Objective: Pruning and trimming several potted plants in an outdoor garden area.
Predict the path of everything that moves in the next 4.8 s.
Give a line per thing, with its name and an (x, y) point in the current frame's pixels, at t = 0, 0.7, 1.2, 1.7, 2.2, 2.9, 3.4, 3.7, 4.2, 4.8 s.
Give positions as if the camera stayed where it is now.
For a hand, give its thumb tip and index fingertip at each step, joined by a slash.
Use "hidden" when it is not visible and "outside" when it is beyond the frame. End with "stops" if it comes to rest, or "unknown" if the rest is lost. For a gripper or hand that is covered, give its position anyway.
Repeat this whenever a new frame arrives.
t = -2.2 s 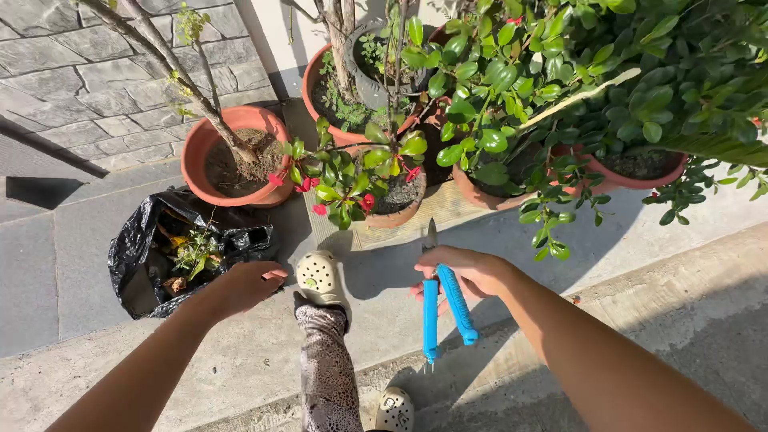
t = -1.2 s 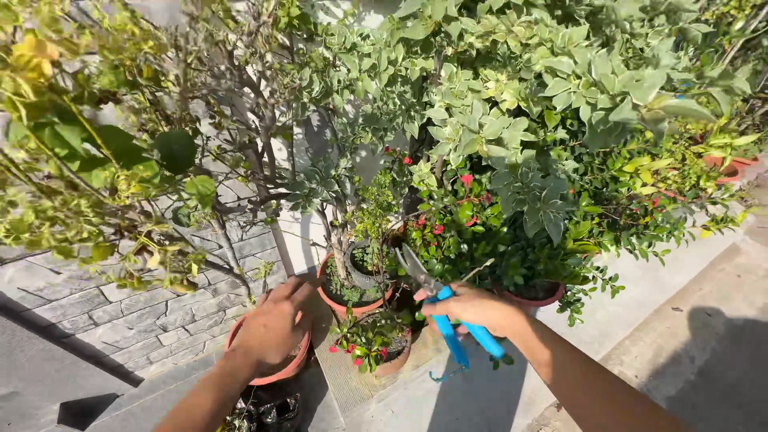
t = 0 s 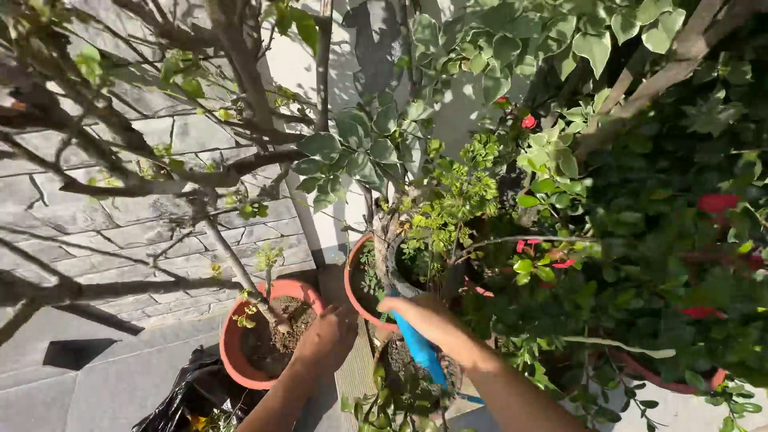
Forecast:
blue-handled pruning shears: (414, 336) (470, 338) (464, 351) (463, 337) (463, 337) (482, 347) (475, 365) (457, 393) outside outside
gray pot with leafy plant: (422, 262) (422, 262) (422, 262) (422, 262) (422, 262) (425, 276) (404, 281) (353, 341) outside outside
left hand: (353, 328)/(354, 317) (416, 300)/(416, 279) (404, 278)/(405, 261) (404, 278)/(406, 270) (396, 271)/(400, 265) (410, 291)/(409, 299) (381, 302)/(374, 311) (330, 355)/(328, 363) outside outside
right hand: (385, 305)/(400, 325) (454, 312)/(455, 326) (439, 322)/(442, 337) (441, 313)/(442, 324) (440, 311)/(447, 323) (462, 325)/(465, 335) (454, 341)/(458, 350) (438, 362)/(435, 376) outside outside

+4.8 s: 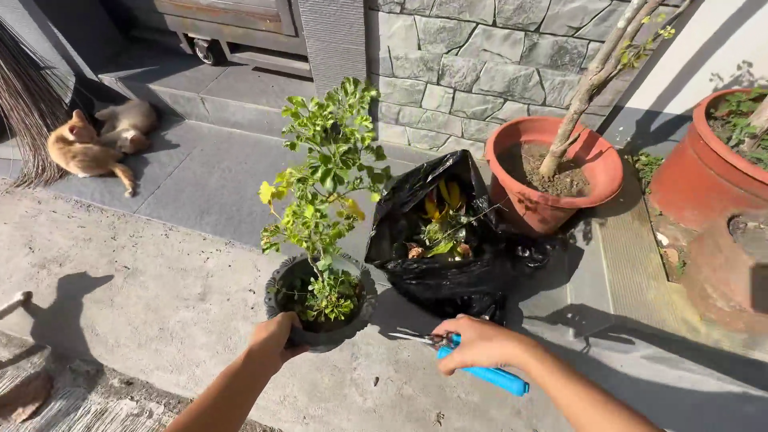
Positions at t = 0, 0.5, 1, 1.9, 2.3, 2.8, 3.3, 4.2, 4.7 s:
blue-handled pruning shears: (462, 356) (439, 344) (423, 344) (423, 344) (423, 344) (423, 344) (423, 344) (420, 350) (419, 356)
gray pot with leafy plant: (319, 296) (330, 285) (346, 317) (351, 318) (350, 318) (351, 316) (350, 319) (320, 288) (348, 279)
handful of dead leaves: hidden hidden hidden (386, 297) (391, 287) (454, 217) hidden hidden hidden
yellow leaf sprigs: (352, 209) (328, 227) (356, 268) (383, 277) (380, 277) (377, 269) (351, 256) (306, 235) (342, 225)
left hand: (298, 321)/(299, 322) (310, 295)/(315, 300) (320, 316)/(310, 297) (324, 314)/(314, 291) (325, 311)/(316, 293) (331, 303)/(333, 312) (335, 304)/(340, 313) (307, 288)/(315, 287) (332, 270)/(349, 276)
right hand: (446, 370)/(437, 345) (432, 357)/(431, 320) (404, 311)/(410, 305) (380, 313)/(387, 294) (392, 294)/(396, 284) (447, 221)/(448, 218) (369, 287)/(381, 276) (425, 371)/(424, 309) (423, 363)/(430, 309)

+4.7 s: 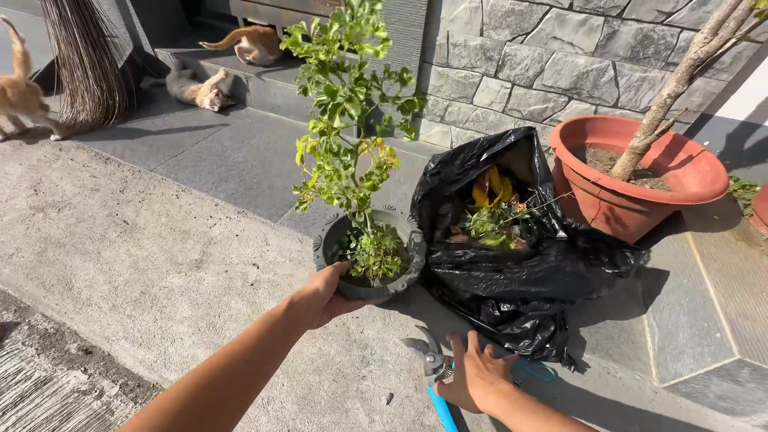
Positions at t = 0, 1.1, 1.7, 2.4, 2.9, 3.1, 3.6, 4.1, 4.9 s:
blue-handled pruning shears: (440, 384) (505, 377) (463, 337) (471, 295) (445, 318) (456, 299) (464, 286) (434, 306) (427, 290)
yellow leaf sprigs: (382, 151) (386, 167) stops
left hand: (346, 263)/(364, 274) (316, 297)/(312, 305) (333, 271)/(331, 269) (375, 251)/(380, 255) (355, 271)/(383, 255) (379, 277)/(376, 254) (374, 265)/(372, 259) (356, 262)/(348, 239) (353, 252)/(353, 250)
right hand: (444, 396)/(456, 329) (456, 388)/(451, 337) (452, 314)/(432, 329) (481, 255)/(440, 287) (433, 309)/(411, 326) (447, 283)/(422, 310) (463, 265)/(429, 299) (428, 290)/(398, 318) (416, 270)/(402, 311)

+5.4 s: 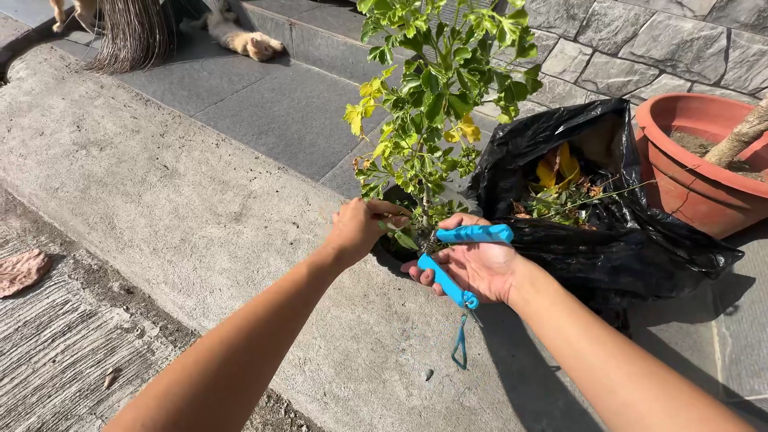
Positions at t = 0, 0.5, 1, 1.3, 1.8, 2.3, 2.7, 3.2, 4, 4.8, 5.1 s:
blue-handled pruning shears: (446, 254) (440, 251) (472, 261) (512, 265) (692, 255) (649, 255) (542, 245) (503, 234) (503, 239) (486, 259) (455, 267)
small green weed sprig: (401, 235) (385, 242) (363, 272) (391, 287) (529, 219) hidden hidden hidden hidden hidden hidden
yellow leaf sprigs: (463, 130) (463, 130) (463, 130) (463, 130) (463, 130) (463, 130) (463, 130) (463, 130) hidden (351, 105) (328, 122)
left hand: (406, 223)/(404, 215) (399, 219)/(396, 214) (396, 227)/(392, 227) (420, 231)/(425, 240) (530, 153)/(529, 157) (537, 211)/(533, 220) (392, 243)/(388, 249) (365, 139)/(355, 150) (393, 147)/(395, 143) (362, 130)/(359, 141) (328, 139)/(339, 151)
right hand: (443, 222)/(408, 267) (432, 224)/(408, 257) (471, 225)/(428, 275) (506, 223)/(452, 282) (734, 221)/(611, 240) (677, 221)/(578, 245) (543, 226)/(487, 227) (479, 234)/(467, 229) (470, 237)/(478, 229) (470, 247)/(444, 263) (436, 244)/(421, 267)

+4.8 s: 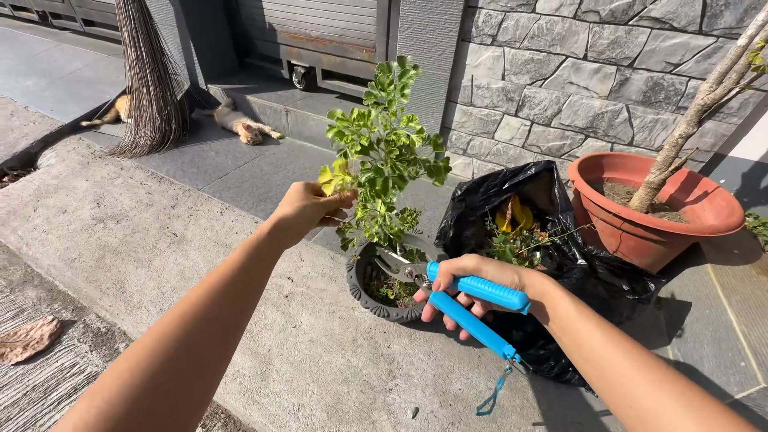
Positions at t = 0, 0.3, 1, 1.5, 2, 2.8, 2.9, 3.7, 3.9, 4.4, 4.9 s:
blue-handled pruning shears: (454, 294) (428, 303) (396, 296) (397, 287) (420, 312) (430, 313) (434, 314) (477, 312) (511, 318) (639, 324) (565, 315)
yellow leaf sprigs: (336, 179) (320, 191) (321, 195) (321, 195) (319, 221) (333, 220) (338, 223) (335, 266) (367, 301) (513, 221) (520, 232)
left hand: (348, 195)/(346, 203) (320, 203)/(330, 212) (359, 215)/(347, 216) (353, 221)/(350, 224) (337, 237)/(335, 236) (364, 259)/(347, 246) (368, 260)/(349, 242) (333, 296)/(323, 292) (358, 326)/(353, 323) (498, 247)/(490, 244) (444, 296)/(442, 302)
right hand: (438, 284)/(421, 301) (409, 283)/(401, 306) (383, 266)/(374, 278) (379, 261)/(382, 283) (397, 299)/(401, 315) (405, 295)/(408, 313) (410, 295)/(411, 313) (457, 302)/(446, 318) (496, 313)/(478, 324) (612, 316)/(604, 326) (549, 306)/(528, 320)

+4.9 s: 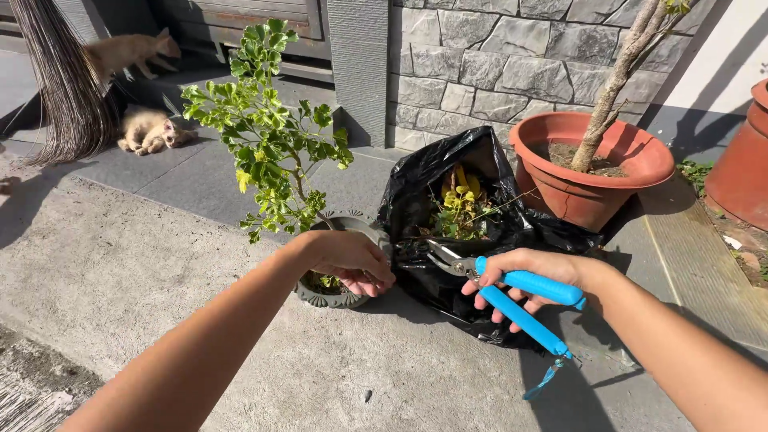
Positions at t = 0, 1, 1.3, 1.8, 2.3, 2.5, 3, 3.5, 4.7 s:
blue-handled pruning shears: (502, 283) (409, 300) (407, 297) (419, 303) (437, 307) (438, 307) (448, 308) (464, 308) (444, 306)
left hand: (388, 277)/(387, 283) (296, 292)/(298, 288) (289, 263)/(284, 261) (332, 278)/(326, 265) (325, 259)/(327, 263) (330, 259)/(332, 260) (334, 271)/(331, 276) (323, 274)/(325, 275) (319, 269)/(315, 270)
right hand: (483, 276)/(469, 292) (395, 291)/(381, 312) (393, 290)/(380, 312) (399, 300)/(391, 316) (419, 304)/(407, 320) (420, 305)/(408, 320) (429, 304)/(416, 320) (445, 305)/(431, 321) (424, 302)/(415, 317)

